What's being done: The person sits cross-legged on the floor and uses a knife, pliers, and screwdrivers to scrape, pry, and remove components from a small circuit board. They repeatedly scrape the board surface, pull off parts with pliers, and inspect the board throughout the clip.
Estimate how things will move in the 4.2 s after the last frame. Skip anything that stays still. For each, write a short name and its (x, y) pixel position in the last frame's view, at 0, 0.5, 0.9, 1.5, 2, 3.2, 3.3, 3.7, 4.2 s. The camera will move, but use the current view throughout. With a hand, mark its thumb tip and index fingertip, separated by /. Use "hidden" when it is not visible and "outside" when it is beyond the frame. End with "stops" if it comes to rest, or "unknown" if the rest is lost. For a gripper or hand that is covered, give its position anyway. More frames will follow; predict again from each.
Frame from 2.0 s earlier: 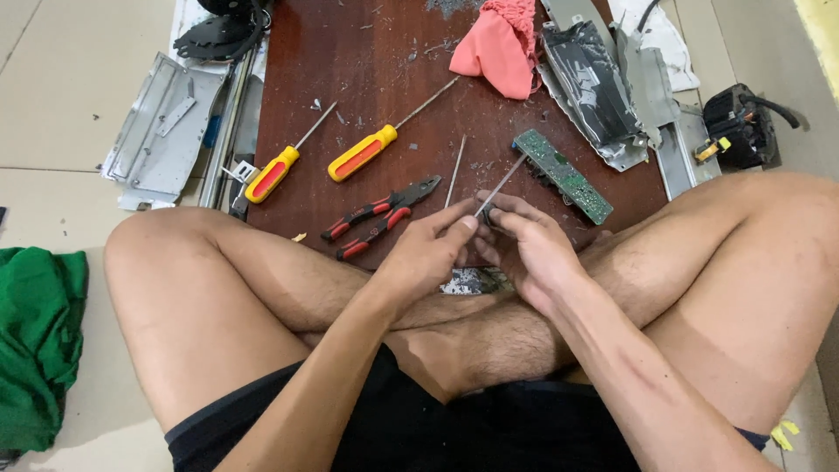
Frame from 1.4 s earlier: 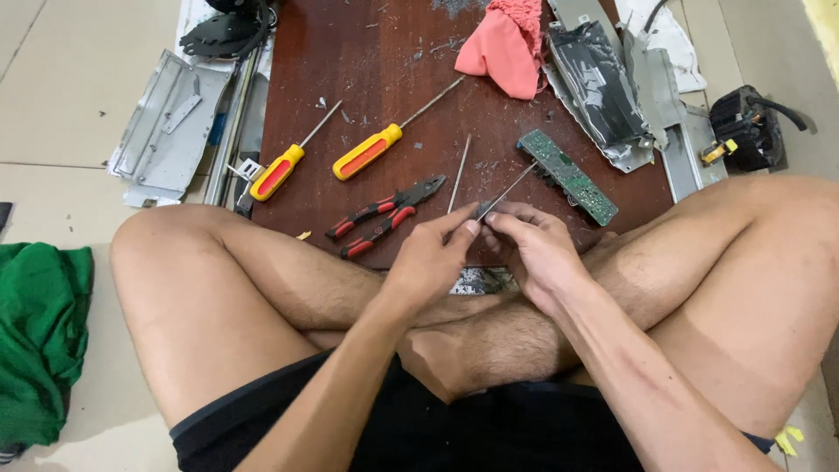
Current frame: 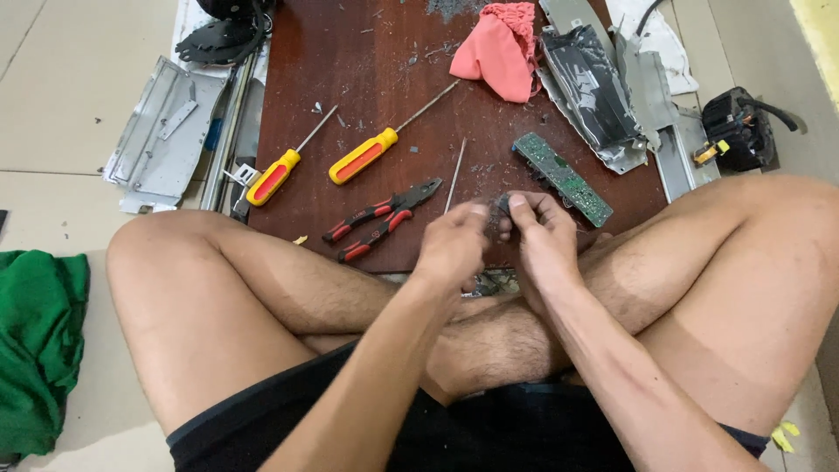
knife with wooden handle: hidden (492, 203) (491, 210) (498, 216) (493, 212) (485, 221) stops
left hand: (479, 209)/(487, 207) (485, 209)/(485, 202) (482, 220)/(488, 200) (487, 227)/(490, 205) (487, 227)/(492, 203) (477, 232)/(482, 217) stops
right hand: (513, 195)/(507, 196) (510, 201)/(509, 195) (509, 209)/(505, 199) (507, 205)/(507, 217) (510, 212)/(518, 220) (506, 214)/(516, 226) stops

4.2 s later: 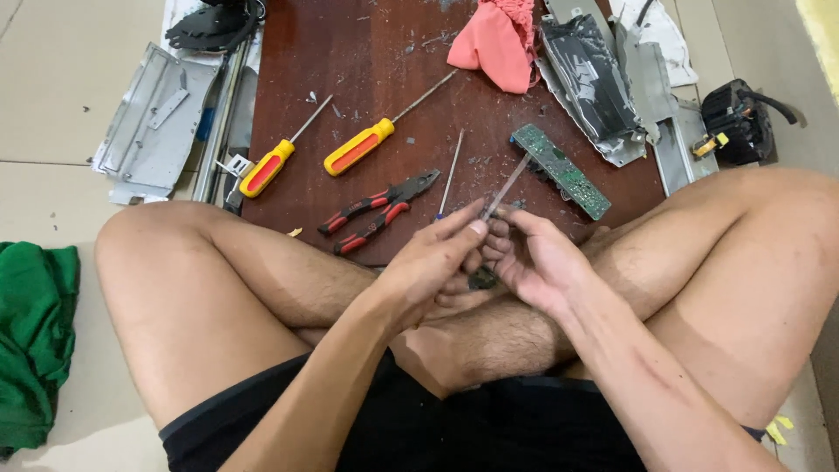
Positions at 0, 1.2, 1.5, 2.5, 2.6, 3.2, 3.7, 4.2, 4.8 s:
knife with wooden handle: (486, 216) (483, 212) (486, 215) (476, 215) (478, 216) (464, 209) (474, 224) (477, 214) (460, 206)
small black electronic component: (497, 212) (490, 210) (491, 214) (487, 213) (486, 217) (477, 213) (478, 210) (483, 214) (487, 207)
left hand: (479, 224)/(477, 203) (474, 221)/(475, 198) (478, 223)/(479, 200) (470, 220)/(477, 200) (471, 221)/(479, 201) (456, 217)/(463, 205) (469, 240)/(470, 216) (474, 224)/(469, 199) (451, 216)/(452, 203)
right hand: (501, 206)/(511, 219) (500, 209)/(499, 215) (501, 207)/(499, 221) (499, 200)/(502, 222) (495, 202)/(500, 223) (490, 205)/(494, 217) (486, 211)/(483, 212) (489, 214)/(486, 217) (497, 208)/(493, 213)

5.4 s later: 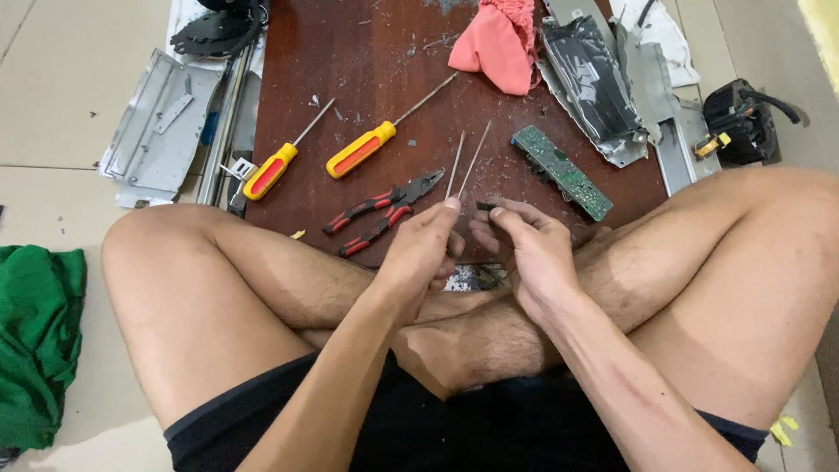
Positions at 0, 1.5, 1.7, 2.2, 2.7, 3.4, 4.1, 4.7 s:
knife with wooden handle: (459, 195) (482, 216) (483, 218) (481, 217) (446, 204) (466, 205) (489, 214) (490, 217)
left hand: (450, 203)/(460, 205) (479, 224)/(480, 205) (478, 230)/(480, 199) (475, 226)/(477, 200) (439, 213)/(446, 203) (457, 214)/(471, 204) (481, 222)/(488, 200) (479, 228)/(488, 205)

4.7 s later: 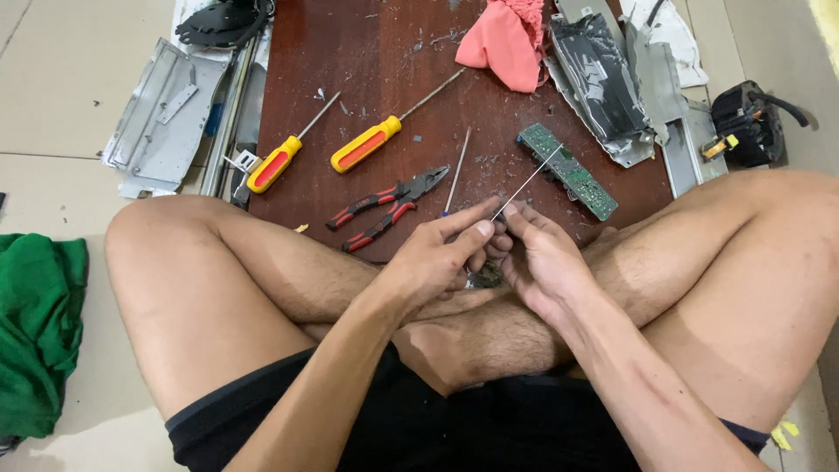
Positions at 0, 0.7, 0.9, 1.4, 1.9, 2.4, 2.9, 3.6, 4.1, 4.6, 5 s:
knife with wooden handle: (496, 216) (457, 205) (471, 211) (447, 202) (419, 208) (294, 214) (330, 197) (372, 178) (362, 197) stops
small black electronic component: (501, 214) (494, 211) (490, 209) (492, 207) (456, 227) (309, 176) (163, 124) stops
green circuit board: (568, 170) (568, 170) (568, 170) (568, 170) (568, 170) (568, 170) (548, 159) (557, 182) (551, 201) (554, 176) (547, 184)
red and black pliers: (395, 202) (395, 202) (395, 202) (395, 202) (395, 202) (395, 202) (395, 202) (395, 202) (405, 175) (463, 189) (477, 197)
left hand: (485, 227)/(493, 204) (446, 215)/(449, 204) (464, 221)/(466, 202) (438, 215)/(455, 227) (456, 235)/(447, 233) (307, 161)/(317, 177) (251, 121)/(263, 140) (394, 233)/(373, 188) (398, 201)/(373, 189) (447, 214)/(441, 198) (461, 219)/(455, 202)
right hand: (507, 204)/(499, 205) (504, 208)/(500, 202) (498, 214)/(501, 204) (501, 215)/(506, 204) (467, 231)/(466, 218) (509, 211)/(513, 196) (542, 189)/(569, 156) (552, 135)/(523, 153) (547, 136)/(508, 176) (564, 132)/(544, 161) (543, 133)/(525, 168)

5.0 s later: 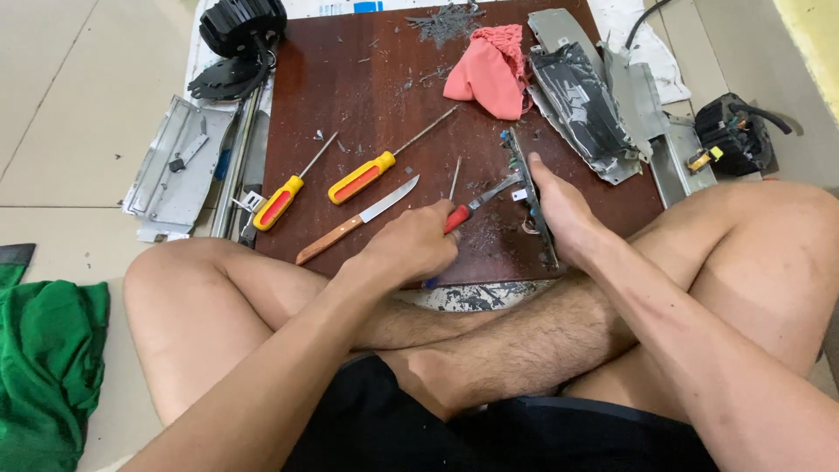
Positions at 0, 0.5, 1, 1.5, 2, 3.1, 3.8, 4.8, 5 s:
knife with wooden handle: (361, 219) (361, 219) (361, 219) (361, 219) (359, 200) (361, 199) (458, 213) (488, 204) (502, 211)
small black electronic component: hidden hidden (495, 170) (505, 193) (502, 205) (497, 218) (495, 212) stops
green circuit board: (531, 198) (524, 216) (549, 194) (517, 191) stops
red and black pliers: (461, 214) (450, 228) (457, 212) (449, 223) (385, 222) stops
left hand: (455, 235)/(450, 220) (427, 248)/(425, 229) (447, 234)/(434, 226) (425, 240)/(423, 226) (407, 231)/(392, 209) (359, 215)/(352, 204) (470, 214)/(470, 203) (490, 214)/(490, 209) (494, 219)/(493, 209)
right hand: (530, 150)/(517, 184) (500, 179)/(512, 198) (542, 166)/(566, 164) (510, 184)/(507, 178) (503, 209)/(501, 194) (501, 214)/(500, 205) (501, 216)/(498, 205) (499, 218)/(501, 211) (503, 215)/(505, 210)

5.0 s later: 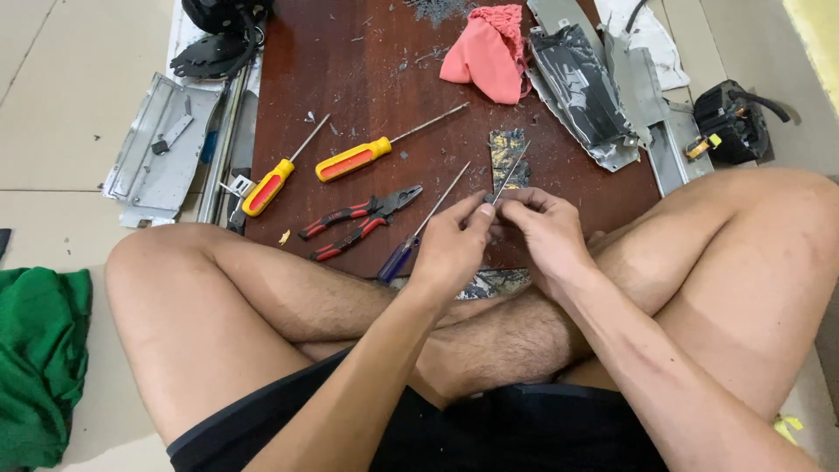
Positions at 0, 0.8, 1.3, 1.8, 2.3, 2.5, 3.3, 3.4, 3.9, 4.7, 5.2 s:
knife with wooden handle: (494, 201) (481, 200) (489, 205) (483, 204) (488, 204) (493, 203) (490, 203) (462, 189) (480, 199) (467, 209) (490, 248)
small black electronic component: (490, 199) (490, 204) (486, 201) (484, 204) (487, 200) (493, 200) (491, 202) (492, 204) (489, 202) (492, 222) (485, 240)
left hand: (485, 209)/(485, 199) (473, 211)/(474, 205) (483, 216)/(483, 196) (476, 213)/(478, 201) (482, 217)/(483, 199) (485, 211)/(487, 194) (479, 212)/(485, 201) (455, 201)/(464, 192) (480, 208)/(485, 196) (458, 220)/(459, 213) (482, 257)/(478, 240)
right hand: (495, 205)/(497, 200) (500, 206)/(493, 190) (489, 204)/(492, 198) (486, 203)/(490, 203) (497, 202)/(500, 201) (502, 201)/(506, 200) (498, 205)/(503, 204) (499, 205)/(503, 203) (498, 202)/(499, 201) (496, 224)/(497, 223) (493, 245)/(492, 235)

